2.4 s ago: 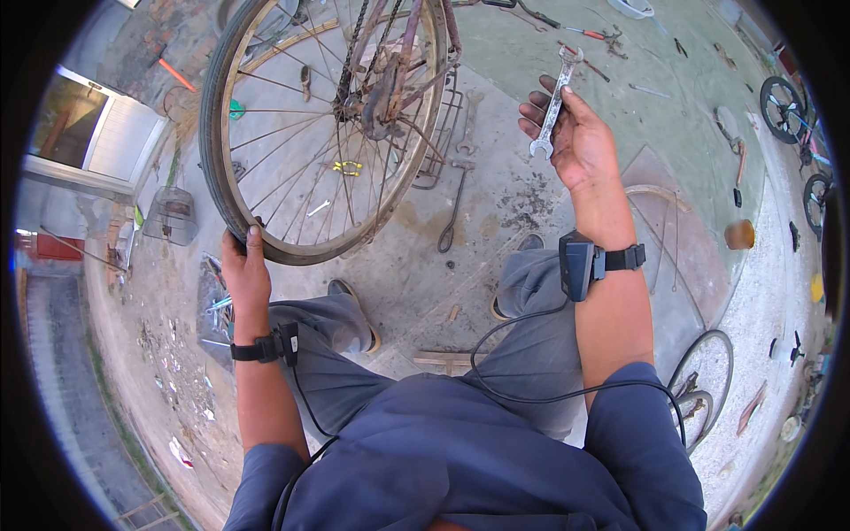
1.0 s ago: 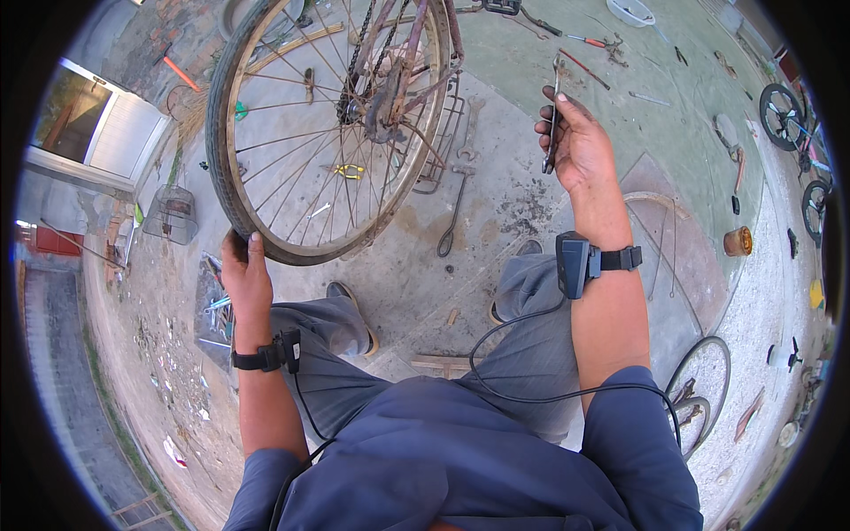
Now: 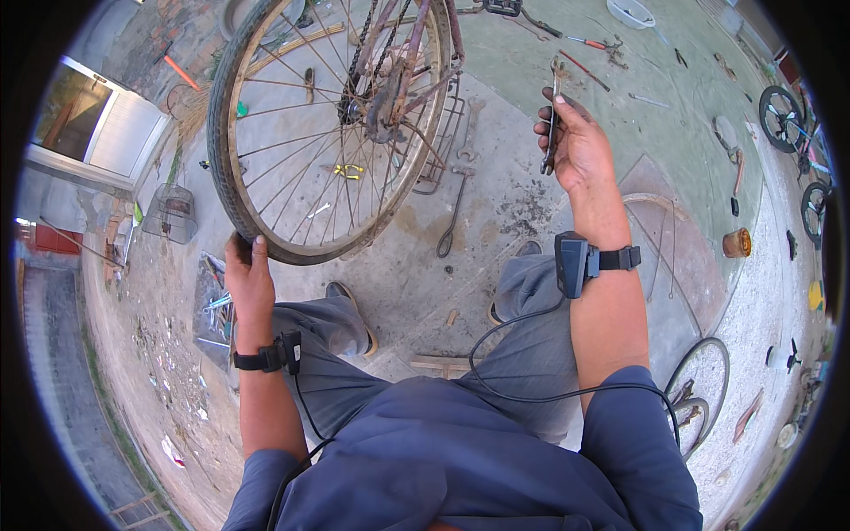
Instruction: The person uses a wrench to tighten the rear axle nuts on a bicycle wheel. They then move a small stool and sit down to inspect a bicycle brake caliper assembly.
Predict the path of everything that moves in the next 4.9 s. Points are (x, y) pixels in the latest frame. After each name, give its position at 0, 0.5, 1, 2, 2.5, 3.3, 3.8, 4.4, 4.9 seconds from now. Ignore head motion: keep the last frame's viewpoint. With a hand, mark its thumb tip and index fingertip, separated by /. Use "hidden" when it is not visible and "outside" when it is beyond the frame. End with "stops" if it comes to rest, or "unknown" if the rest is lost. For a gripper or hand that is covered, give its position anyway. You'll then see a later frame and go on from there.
silver open-end wrench: (553, 117) (552, 117) (552, 117) (551, 116) (551, 116) (550, 117) (549, 117) (540, 113) (535, 124)

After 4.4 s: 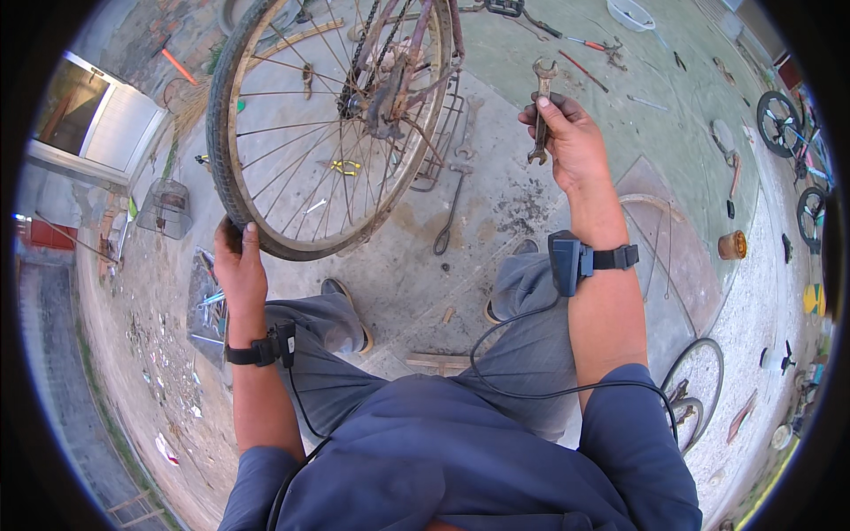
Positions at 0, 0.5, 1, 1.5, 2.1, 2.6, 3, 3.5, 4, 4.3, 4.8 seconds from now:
silver open-end wrench: (542, 112) (537, 122) (535, 121) (531, 126) stops

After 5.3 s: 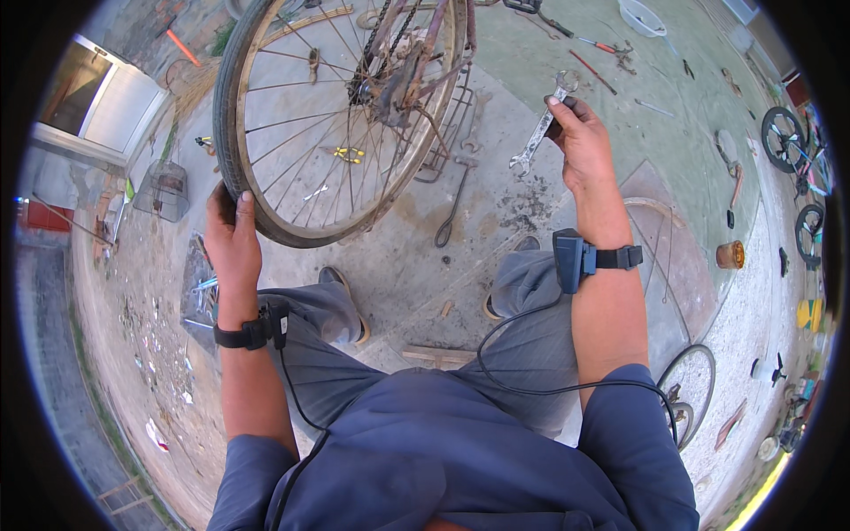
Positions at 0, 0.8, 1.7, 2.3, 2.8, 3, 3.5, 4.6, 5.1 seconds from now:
left hand: (245, 194)/(232, 179) (241, 180)/(226, 165) (241, 114)/(219, 99) (387, 297)/(380, 283) (404, 313)/(398, 298) unknown

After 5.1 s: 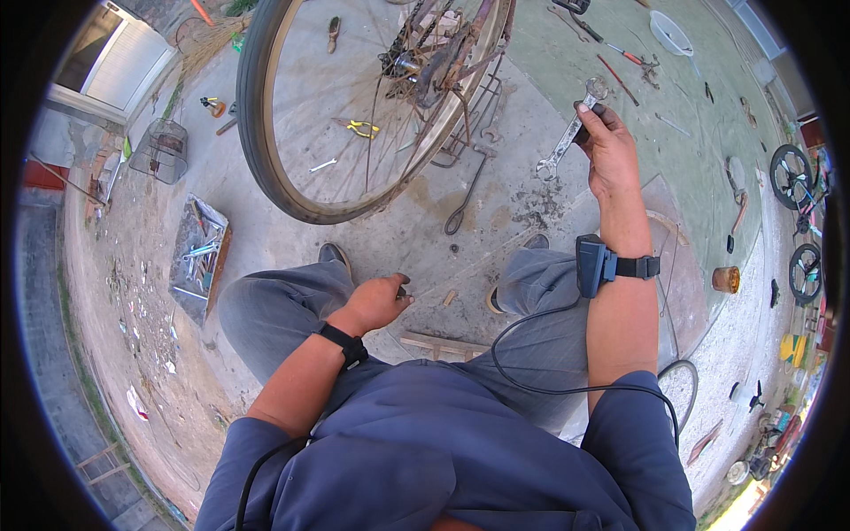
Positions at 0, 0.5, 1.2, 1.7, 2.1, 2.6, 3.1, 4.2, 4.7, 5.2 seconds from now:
silver open-end wrench: (574, 130) (573, 130) (572, 129) (572, 129) (571, 129) (552, 142) (499, 127) (480, 94) (486, 90) (482, 99)
right hand: (581, 106)/(580, 105) (580, 106)/(580, 104) (580, 106)/(579, 104) (579, 106)/(578, 105) (578, 107)/(578, 104) (550, 107)/(541, 110) (484, 107)/(486, 114) (475, 98)/(479, 83) (478, 97)/(482, 83) (478, 104)/(478, 89)

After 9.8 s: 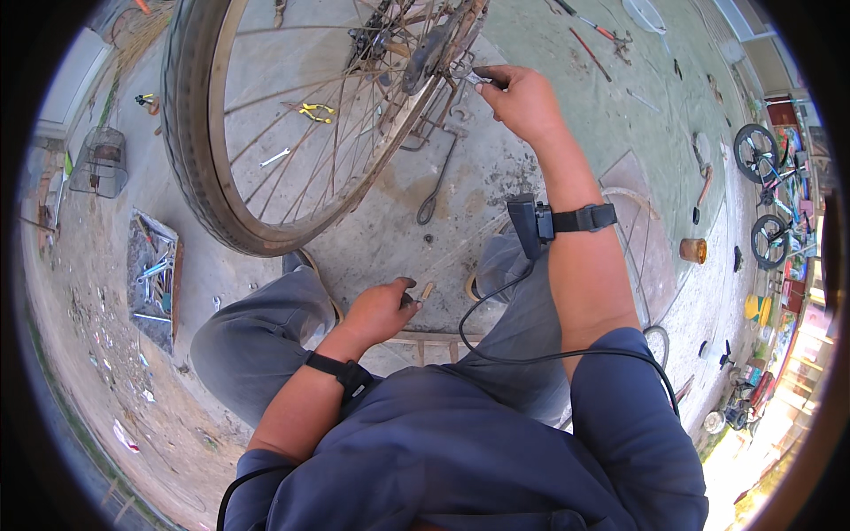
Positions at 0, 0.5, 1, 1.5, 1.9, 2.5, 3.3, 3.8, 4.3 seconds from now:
silver open-end wrench: (487, 81) (484, 85) (488, 88) (487, 104) (464, 124) (432, 121) (441, 130) (436, 129) (445, 133)
right hand: (477, 86)/(477, 73) (479, 94)/(478, 79) (483, 96)/(483, 81) (473, 96)/(474, 88) (452, 100)/(451, 102) (434, 96)/(428, 101) (440, 102)/(436, 106) (438, 97)/(433, 106) (436, 109)/(436, 109)

